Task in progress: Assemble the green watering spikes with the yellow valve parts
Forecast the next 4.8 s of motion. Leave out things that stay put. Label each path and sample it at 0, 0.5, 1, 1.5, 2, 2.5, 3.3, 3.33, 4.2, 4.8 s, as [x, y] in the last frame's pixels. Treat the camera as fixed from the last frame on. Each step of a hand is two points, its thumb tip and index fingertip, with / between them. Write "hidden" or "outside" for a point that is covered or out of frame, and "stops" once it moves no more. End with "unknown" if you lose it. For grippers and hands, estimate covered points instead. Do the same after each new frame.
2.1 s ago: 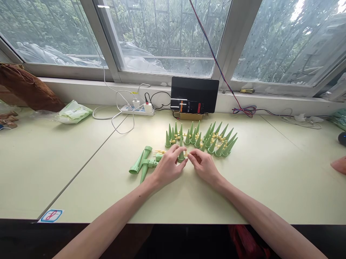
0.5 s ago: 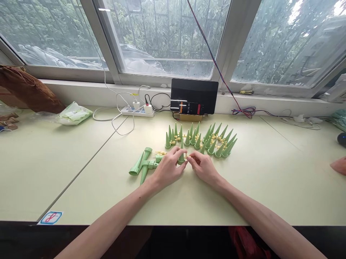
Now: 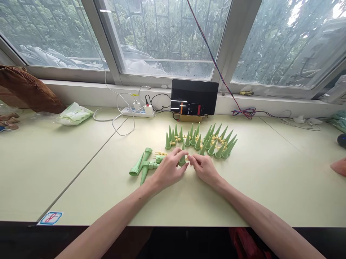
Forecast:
right hand: [189, 156]/[196, 168] [188, 158]/[189, 163] [189, 156]/[197, 168] [188, 158]/[187, 157] [188, 158]/[189, 161] [190, 157]/[191, 164] [188, 158]/[189, 161] [188, 158]/[189, 161] [189, 157]/[190, 164] [189, 157]/[192, 165]

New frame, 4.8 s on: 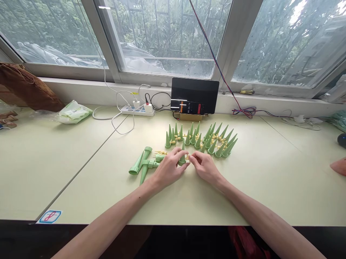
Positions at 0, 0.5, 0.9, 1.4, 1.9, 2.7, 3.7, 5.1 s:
green watering spike: [183, 156] [183, 156] [183, 156] [182, 151] [177, 142] stops
yellow valve part: [188, 159] [188, 159] [187, 158] [187, 153] [181, 142] hidden hidden hidden
left hand: [188, 162]/[190, 157] [189, 163]/[191, 157] [189, 164]/[190, 156] [186, 158]/[188, 152] [175, 141]/[180, 141] [178, 143]/[178, 143] [173, 148]/[172, 151] [182, 154]/[182, 157]
right hand: [189, 156]/[192, 164] [189, 155]/[192, 164] [189, 155]/[193, 164] [190, 151]/[191, 160] [188, 152]/[188, 162] [187, 153]/[189, 164] [187, 155]/[189, 166] [187, 157]/[182, 150]

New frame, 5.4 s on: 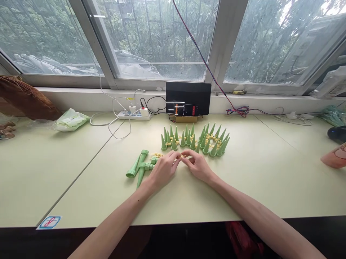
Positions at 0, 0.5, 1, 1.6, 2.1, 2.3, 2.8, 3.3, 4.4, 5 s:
green watering spike: [134, 168] [135, 170] [136, 172] [132, 171] [164, 155] [177, 156] [183, 161] [181, 159] [181, 155] [181, 151]
yellow valve part: [181, 156] [185, 157] [184, 157] [184, 157] [186, 155] [189, 157] stops
left hand: [180, 159]/[181, 159] [160, 146]/[159, 148] [144, 157]/[144, 154] [138, 164]/[141, 155] [171, 144]/[171, 142] [182, 146]/[180, 147] [186, 157]/[185, 159] [184, 156]/[181, 161] [186, 154]/[185, 150] [184, 152]/[184, 151]
right hand: [182, 158]/[180, 157] [183, 156]/[184, 158] [184, 156]/[185, 158] [183, 157]/[183, 158] [185, 158]/[184, 154] [187, 159]/[186, 158] [189, 157]/[190, 157] [187, 159]/[187, 157] [188, 157]/[188, 158] [188, 158]/[190, 151]

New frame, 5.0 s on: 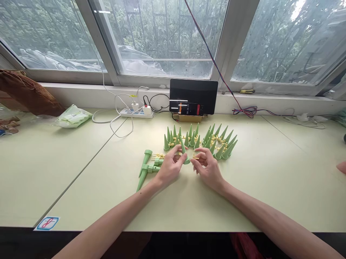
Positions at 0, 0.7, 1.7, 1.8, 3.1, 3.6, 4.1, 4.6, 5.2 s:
right hand: [192, 160]/[195, 152] [194, 158]/[189, 157] [194, 159]/[188, 160] [194, 159]/[188, 160] [194, 159]/[193, 159] [193, 159]/[191, 160] [192, 160]/[195, 168] [192, 159]/[195, 167] [191, 164]/[192, 160]

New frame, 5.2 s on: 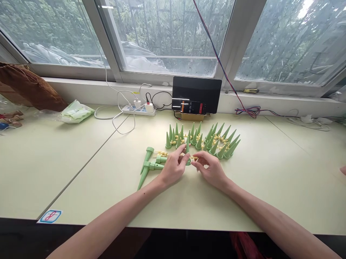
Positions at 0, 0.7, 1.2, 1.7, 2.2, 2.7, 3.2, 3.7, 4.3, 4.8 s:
right hand: [193, 162]/[193, 159] [194, 159]/[197, 167] [195, 158]/[195, 158] [194, 160]/[191, 157] [194, 160]/[192, 162] [195, 161]/[196, 169] [193, 161]/[192, 158] [194, 161]/[194, 162] [197, 156]/[202, 167] [196, 159]/[191, 157]

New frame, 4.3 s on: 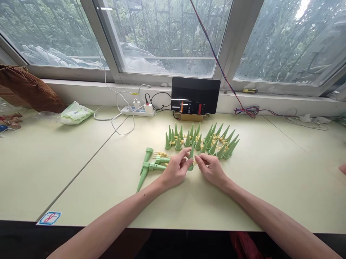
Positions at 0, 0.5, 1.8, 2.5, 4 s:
left hand: [193, 159]/[193, 151] [190, 152]/[188, 146] [192, 155]/[192, 148] stops
right hand: [196, 157]/[202, 168] [195, 159]/[191, 157] [194, 158]/[195, 163] [195, 159]/[199, 168] [193, 161]/[197, 169]

